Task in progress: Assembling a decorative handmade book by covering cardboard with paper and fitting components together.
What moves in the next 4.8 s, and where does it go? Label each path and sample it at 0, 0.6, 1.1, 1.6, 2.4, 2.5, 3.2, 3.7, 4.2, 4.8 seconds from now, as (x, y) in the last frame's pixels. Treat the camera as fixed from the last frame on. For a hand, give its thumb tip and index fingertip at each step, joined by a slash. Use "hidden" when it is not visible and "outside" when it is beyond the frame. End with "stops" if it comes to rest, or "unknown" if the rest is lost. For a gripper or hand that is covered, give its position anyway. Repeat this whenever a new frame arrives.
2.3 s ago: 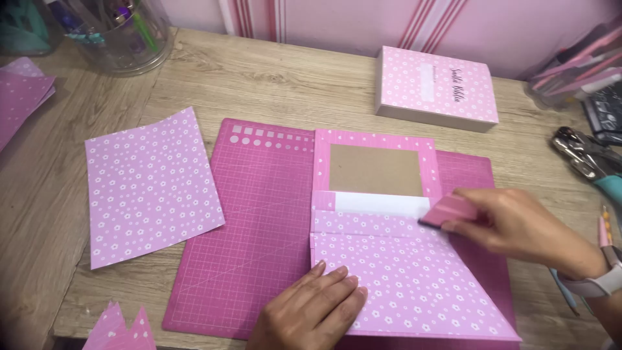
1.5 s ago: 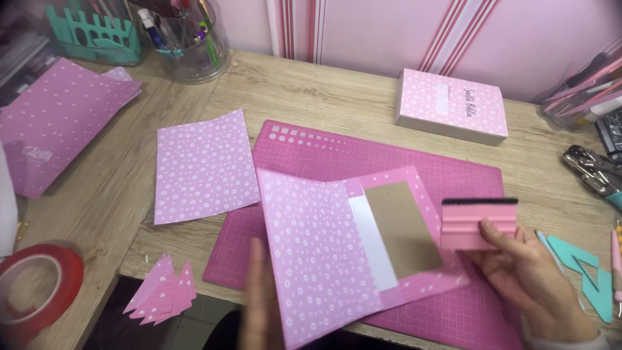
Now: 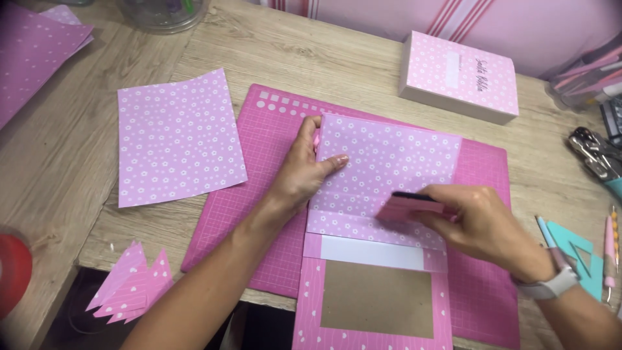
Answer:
pink cardboard book cover with floral lining: (379, 228) (368, 235) (363, 228) (399, 205) (376, 255) (373, 251) (388, 243) (404, 246) (416, 242) (411, 253)
pink scraper with black edge: (410, 207) (328, 201) (416, 224) (319, 223) (340, 228) (336, 237) (400, 267) (451, 265) (474, 266) (537, 252)
left hand: (345, 159)/(328, 119) (350, 161)/(344, 142) (351, 172)/(347, 160) (351, 181)/(349, 167) (356, 187)/(367, 169) (353, 187)/(364, 174) (354, 193)/(367, 173) (355, 194)/(367, 177) (358, 192)/(366, 176) (351, 171)/(342, 136)
right hand: (419, 223)/(410, 208) (356, 214)/(344, 201) (437, 234)/(439, 229) (344, 222)/(349, 231) (371, 230)/(350, 222) (359, 231)/(348, 229) (430, 266)/(407, 258) (479, 271)/(452, 254) (491, 274)/(477, 260) (521, 260)/(540, 227)

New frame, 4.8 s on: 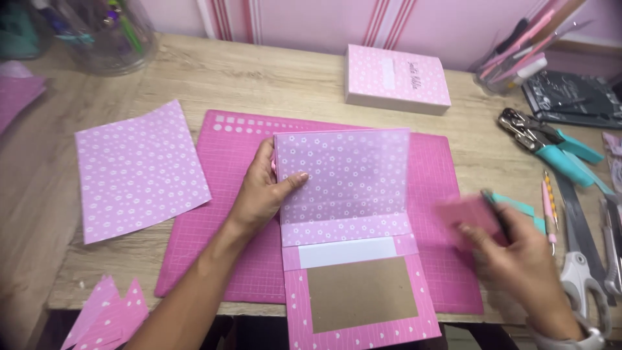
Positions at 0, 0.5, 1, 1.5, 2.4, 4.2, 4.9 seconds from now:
pink cardboard book cover with floral lining: (348, 233) (333, 232) (333, 232) (325, 239) (347, 230) (347, 236) (347, 236)
pink scraper with black edge: (472, 220) (461, 214) (469, 220) stops
lilac floral paper sheet: (141, 171) (141, 171) (141, 171) (141, 171) (167, 158) (231, 346) outside
left hand: (305, 176)/(294, 146) (288, 109)/(274, 67) (284, 96)/(292, 71) (270, 181)/(261, 163) (150, 221)/(150, 192) (208, 336)/(211, 326) (278, 340)/(270, 330)
right hand: (466, 230)/(479, 199) (459, 217)/(474, 183) (400, 275)/(420, 213) (447, 252)/(453, 229) (370, 144)/(354, 138) outside/(274, 341) (295, 347)/(293, 334)

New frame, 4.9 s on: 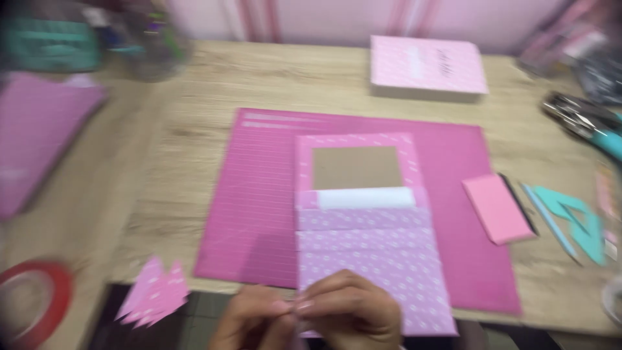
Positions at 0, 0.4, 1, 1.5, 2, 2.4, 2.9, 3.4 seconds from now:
lilac floral paper sheet: (294, 331) (300, 335) (303, 329) (303, 327) (304, 327) (302, 329) (308, 333) (309, 331)
left hand: (291, 317)/(284, 307) (303, 305)/(295, 302) (304, 303)/(297, 300) (305, 304)/(298, 302) (304, 304)/(297, 302) (305, 305)/(298, 303) (312, 313)/(304, 308) (313, 311)/(303, 307)
right hand: (304, 322)/(302, 309) (305, 313)/(307, 300) (309, 312)/(310, 297) (311, 311)/(310, 298) (309, 312)/(310, 300) (307, 315)/(307, 303) (310, 320)/(315, 306) (312, 314)/(315, 307)

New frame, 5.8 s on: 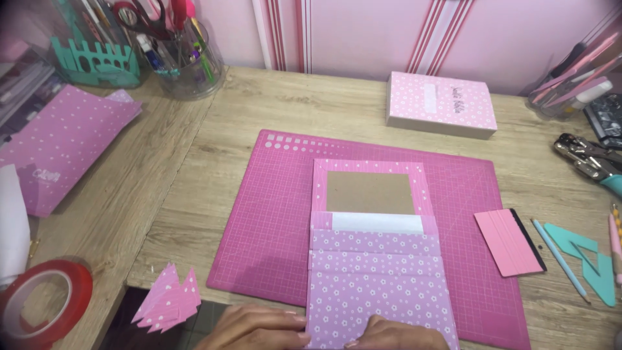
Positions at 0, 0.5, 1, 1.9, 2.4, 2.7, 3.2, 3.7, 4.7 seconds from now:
lilac floral paper sheet: hidden hidden (389, 260) (387, 184) (379, 190) stops
left hand: outside/(309, 343) (275, 320)/(236, 240) (315, 252)/(315, 253) (332, 191)/(324, 185) (326, 214)/(332, 179) (326, 218)/(335, 180) (324, 220)/(336, 176) (327, 214)/(333, 175) (327, 214)/(333, 176)

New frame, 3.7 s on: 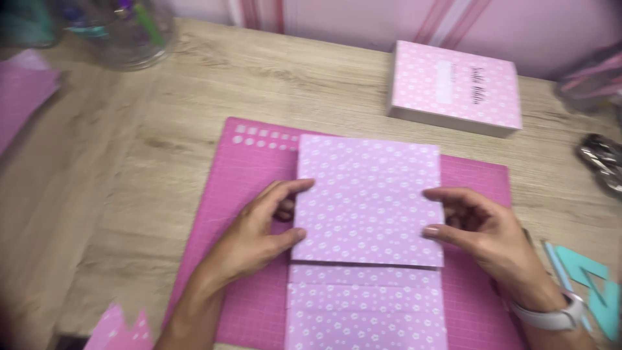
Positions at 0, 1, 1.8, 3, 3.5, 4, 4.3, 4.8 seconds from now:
lilac floral paper sheet: (368, 201) (371, 201) (369, 202) (378, 211) (366, 198) (377, 220) (375, 216) (373, 216)
left hand: (304, 236)/(312, 184) (303, 236)/(312, 185) (306, 228)/(307, 176) (301, 216)/(307, 180) (303, 234)/(304, 188) (302, 224)/(305, 188) stops
right hand: (425, 235)/(426, 194) (425, 235)/(427, 186) (424, 235)/(431, 180) (448, 232)/(434, 218) unknown

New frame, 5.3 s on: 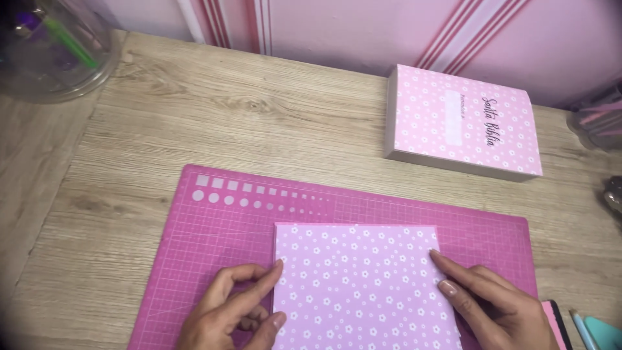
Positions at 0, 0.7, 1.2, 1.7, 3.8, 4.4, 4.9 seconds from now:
lilac floral paper sheet: (362, 297) (364, 297) (365, 296) (362, 304) (383, 287) (377, 294) (368, 302)
left hand: (279, 318)/(279, 267) (281, 317)/(283, 271) (281, 316)/(283, 271) (279, 318)/(281, 270) outside/(277, 278) outside/(277, 284) outside/(282, 284)
right hand: (443, 292)/(437, 252) (438, 286)/(437, 248) (441, 285)/(438, 247) (443, 291)/(435, 249) (466, 273)/(459, 233) (454, 280)/(453, 237) (441, 286)/(441, 240)

